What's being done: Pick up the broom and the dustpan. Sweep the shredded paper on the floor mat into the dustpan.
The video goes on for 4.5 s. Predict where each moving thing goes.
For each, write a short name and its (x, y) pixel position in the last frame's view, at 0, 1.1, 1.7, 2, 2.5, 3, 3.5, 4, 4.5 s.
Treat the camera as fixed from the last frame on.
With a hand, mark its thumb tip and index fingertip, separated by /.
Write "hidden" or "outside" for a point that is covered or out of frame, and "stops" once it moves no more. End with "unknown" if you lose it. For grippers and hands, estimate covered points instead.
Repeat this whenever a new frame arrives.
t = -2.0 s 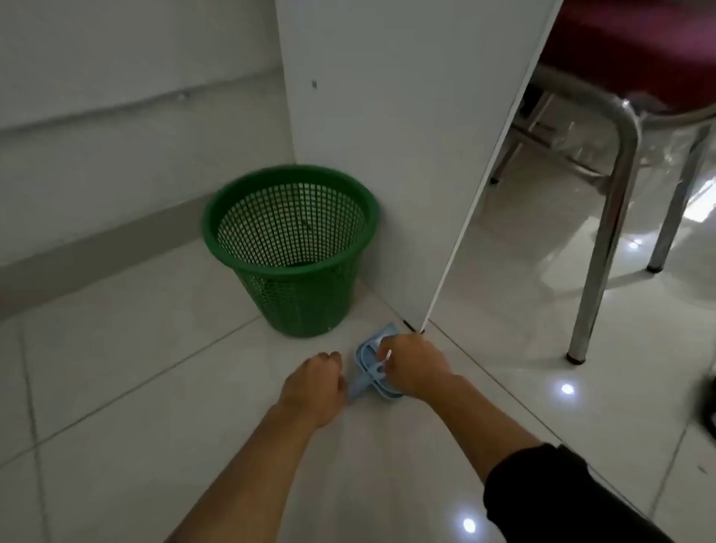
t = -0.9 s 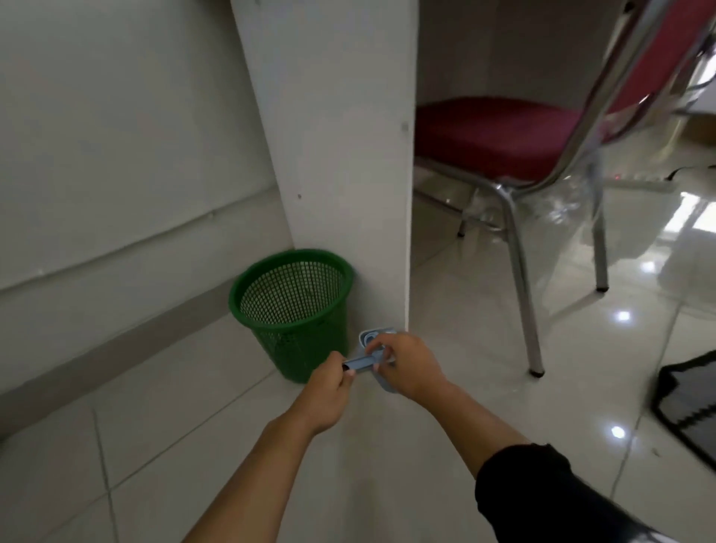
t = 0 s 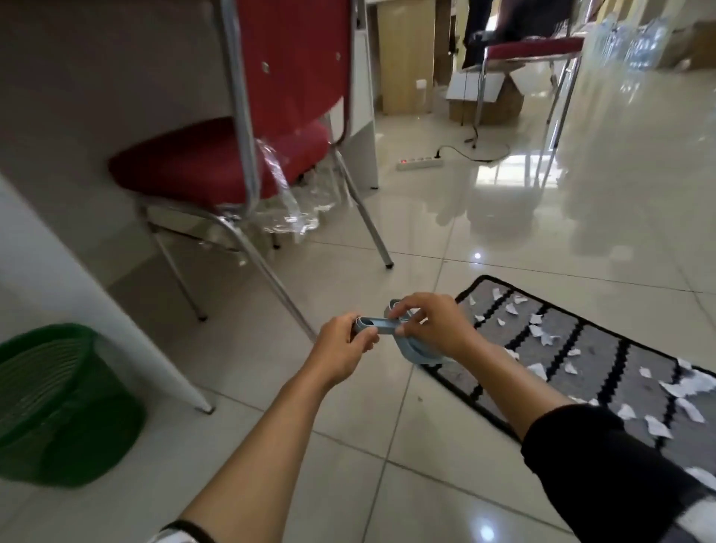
small blue dustpan: (412, 334) (457, 304) (450, 328) (444, 322) (440, 322) (433, 334) (434, 338) (435, 337) (441, 335)
small blue hand broom: (407, 326) (474, 292) (504, 300) (488, 281) (478, 296) (484, 303) (510, 293) (506, 308) (493, 321)
white shredded paper: (582, 364) (582, 364) (582, 364) (582, 364) (582, 364) (525, 366) (522, 374) (516, 370) (532, 370)
left hand: (374, 327)/(376, 332) (434, 307)/(435, 302) (425, 339)/(428, 338) (417, 328)/(421, 329) (413, 324)/(416, 325) (408, 329)/(410, 329) (406, 330)/(411, 329) (408, 328)/(412, 327) (412, 327)/(416, 327)
right hand: (394, 330)/(389, 319) (476, 293)/(478, 279) (510, 303)/(510, 296) (503, 295)/(493, 283) (499, 300)/(483, 292) (493, 311)/(485, 305) (517, 303)/(509, 294) (510, 318)/(504, 309) (487, 333)/(484, 323)

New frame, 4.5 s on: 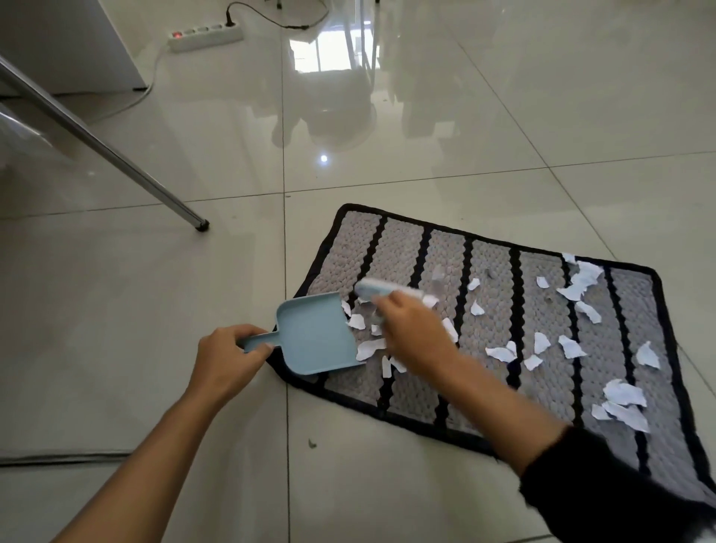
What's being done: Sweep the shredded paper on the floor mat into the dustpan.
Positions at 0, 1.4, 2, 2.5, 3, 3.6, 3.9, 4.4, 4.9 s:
small blue dustpan: (314, 335) (349, 340) (377, 355) (398, 366) (398, 363) (404, 387) (406, 385) (364, 380) (342, 379)
small blue hand broom: (383, 290) (381, 323) (452, 306) (475, 308) (453, 318) (505, 408) (519, 376) (454, 329) (448, 322)
white shredded paper: (442, 334) (445, 340) (407, 352) (414, 356) (403, 360) (404, 378) (404, 377) (366, 375) (347, 377)
left hand: (265, 342)/(271, 336) (312, 349)/(311, 344) (337, 367)/(335, 364) (357, 379)/(354, 379) (358, 372)/(357, 371) (365, 395)/(359, 391) (368, 398)/(362, 394) (326, 400)/(319, 394) (299, 398)/(299, 394)
right hand: (380, 314)/(371, 296) (386, 348)/(380, 333) (455, 315)/(451, 301) (477, 311)/(472, 327) (456, 321)/(456, 329) (536, 362)/(527, 373) (558, 335)/(546, 342) (485, 297)/(478, 313) (471, 284)/(471, 312)

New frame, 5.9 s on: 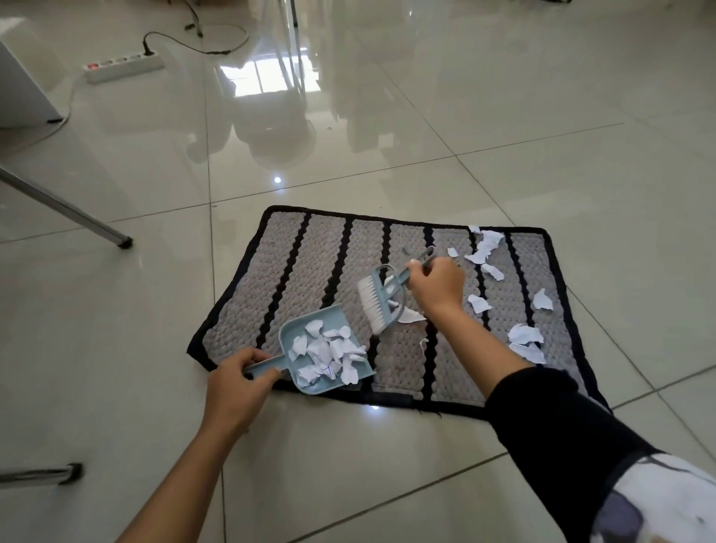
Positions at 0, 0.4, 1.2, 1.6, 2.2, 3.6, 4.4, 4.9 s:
small blue dustpan: (318, 350) (361, 325) (375, 308) (381, 306) (387, 304) (387, 314) (412, 335) (444, 343)
small blue hand broom: (384, 296) (441, 243) (429, 276) (478, 236) (451, 267) (437, 289) (525, 278) (540, 298)
white shredded paper: (327, 354) (372, 325) (389, 307) (397, 308) (405, 304) (401, 316) (431, 334) (464, 342)
left hand: (282, 370)/(278, 367) (328, 338)/(324, 337) (344, 324)/(343, 322) (350, 320)/(350, 316) (354, 319)/(353, 315) (350, 322)/(351, 320) (372, 340)/(375, 338) (406, 344)/(406, 342)
right hand: (412, 260)/(411, 281) (450, 241)/(447, 255) (446, 288)/(434, 276) (483, 251)/(477, 236) (460, 277)/(452, 263) (438, 289)/(428, 283) (530, 292)/(525, 277) (546, 307)/(537, 286)

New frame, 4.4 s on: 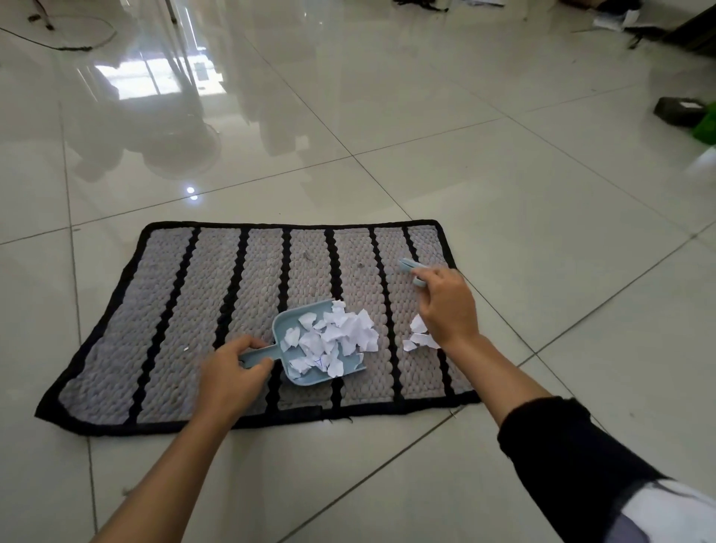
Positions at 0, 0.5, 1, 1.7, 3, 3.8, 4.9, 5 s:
small blue dustpan: (312, 344) (344, 346) (343, 353) (325, 349) (287, 362) (308, 371) (296, 373) (298, 371)
small blue hand broom: (414, 270) (428, 288) (428, 309) (365, 310) (356, 302) (362, 312) (321, 338) (349, 304)
white shredded paper: (331, 339) (363, 342) (364, 347) (334, 343) (294, 363) (316, 372) (302, 373) (305, 374)
left hand: (269, 357)/(272, 354) (305, 356)/(305, 353) (302, 365)/(303, 359) (284, 366)/(282, 357) (244, 378)/(246, 377) (259, 386)/(262, 378) (254, 390)/(254, 386) (255, 388)/(253, 386)
right hand: (420, 283)/(414, 269) (434, 295)/(425, 277) (429, 315)/(431, 316) (376, 330)/(368, 309) (368, 311)/(362, 295) (368, 315)/(366, 334) (325, 344)/(319, 334) (358, 311)/(353, 311)

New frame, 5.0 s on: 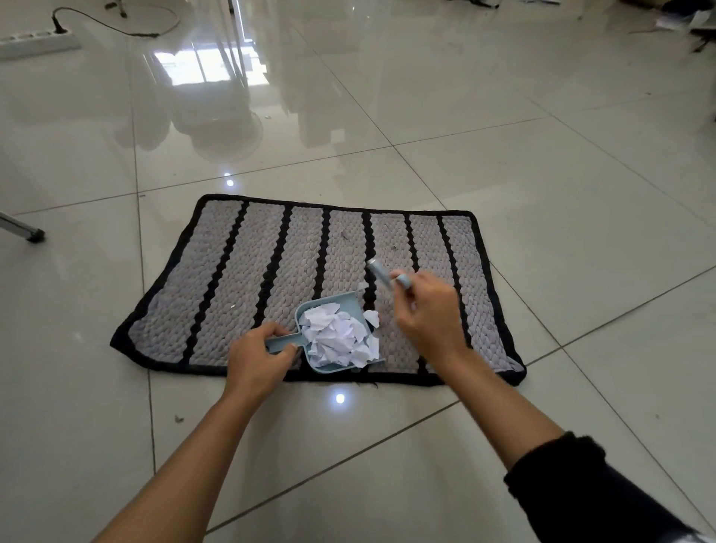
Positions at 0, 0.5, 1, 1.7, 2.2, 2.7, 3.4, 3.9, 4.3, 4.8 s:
small blue dustpan: (332, 334) (327, 328) (325, 328) (318, 330) (316, 330) (204, 345) (192, 352) (191, 351) (187, 352) (52, 407)
small blue hand broom: (386, 275) (377, 290) (346, 293) (381, 277) (354, 289) (255, 266) (229, 291) (222, 280) (193, 329) (40, 383)
white shredded paper: (339, 337) (333, 331) (331, 331) (327, 334) (324, 333) (228, 344) (222, 351) (224, 349) (210, 353) (108, 390)
left hand: (293, 344)/(293, 341) (289, 338)/(289, 337) (290, 339)/(288, 338) (277, 343)/(279, 339) (275, 344)/(277, 340) (166, 376)/(161, 370) (152, 389)/(151, 389) (154, 386)/(152, 385) (158, 385)/(153, 383) (9, 465)/(4, 464)
right hand: (394, 282)/(389, 282) (386, 287)/(381, 293) (355, 285)/(353, 296) (393, 266)/(386, 266) (361, 280)/(355, 280) (268, 269)/(258, 257) (245, 283)/(240, 288) (233, 277)/(229, 276) (207, 342)/(198, 331) (80, 403)/(60, 389)

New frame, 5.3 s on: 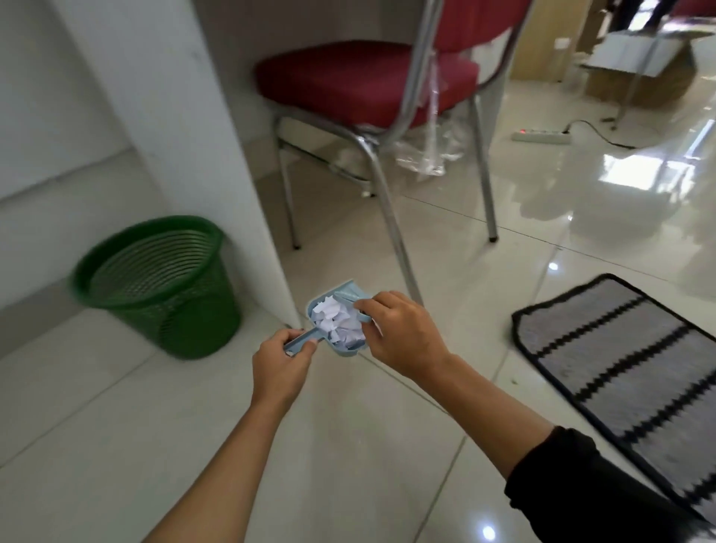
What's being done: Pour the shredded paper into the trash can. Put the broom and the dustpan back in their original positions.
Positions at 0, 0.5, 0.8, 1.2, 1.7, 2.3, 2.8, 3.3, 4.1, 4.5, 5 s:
small blue dustpan: (338, 319) (80, 274) (88, 248) (93, 258) (78, 239) (149, 328) (233, 362) (254, 357) stops
small blue hand broom: (352, 305) (65, 256) (85, 225) (114, 247) (107, 228) (147, 326) (235, 361) (258, 345) (250, 349) (255, 351) (256, 354)
white shredded paper: (338, 321) (140, 275) (139, 257) (176, 291) (201, 319) stops
left hand: (314, 338)/(310, 338) (45, 302)/(48, 306) (44, 274)/(49, 266) (55, 309)/(64, 280) (47, 286)/(46, 262) (117, 374)/(124, 371) (191, 388)/(205, 393) (232, 387)/(232, 380) (216, 386)/(224, 377) (222, 380)/(229, 375) (252, 363)/(256, 366)
right hand: (369, 319)/(360, 310) (115, 266)/(96, 252) (121, 225)/(111, 217) (154, 261)/(139, 246) (140, 237)/(139, 222) (155, 371)/(152, 352) (223, 397)/(218, 389) (277, 376)/(273, 358) (256, 384)/(255, 360) (259, 383)/(256, 364) (313, 353)/(306, 342)

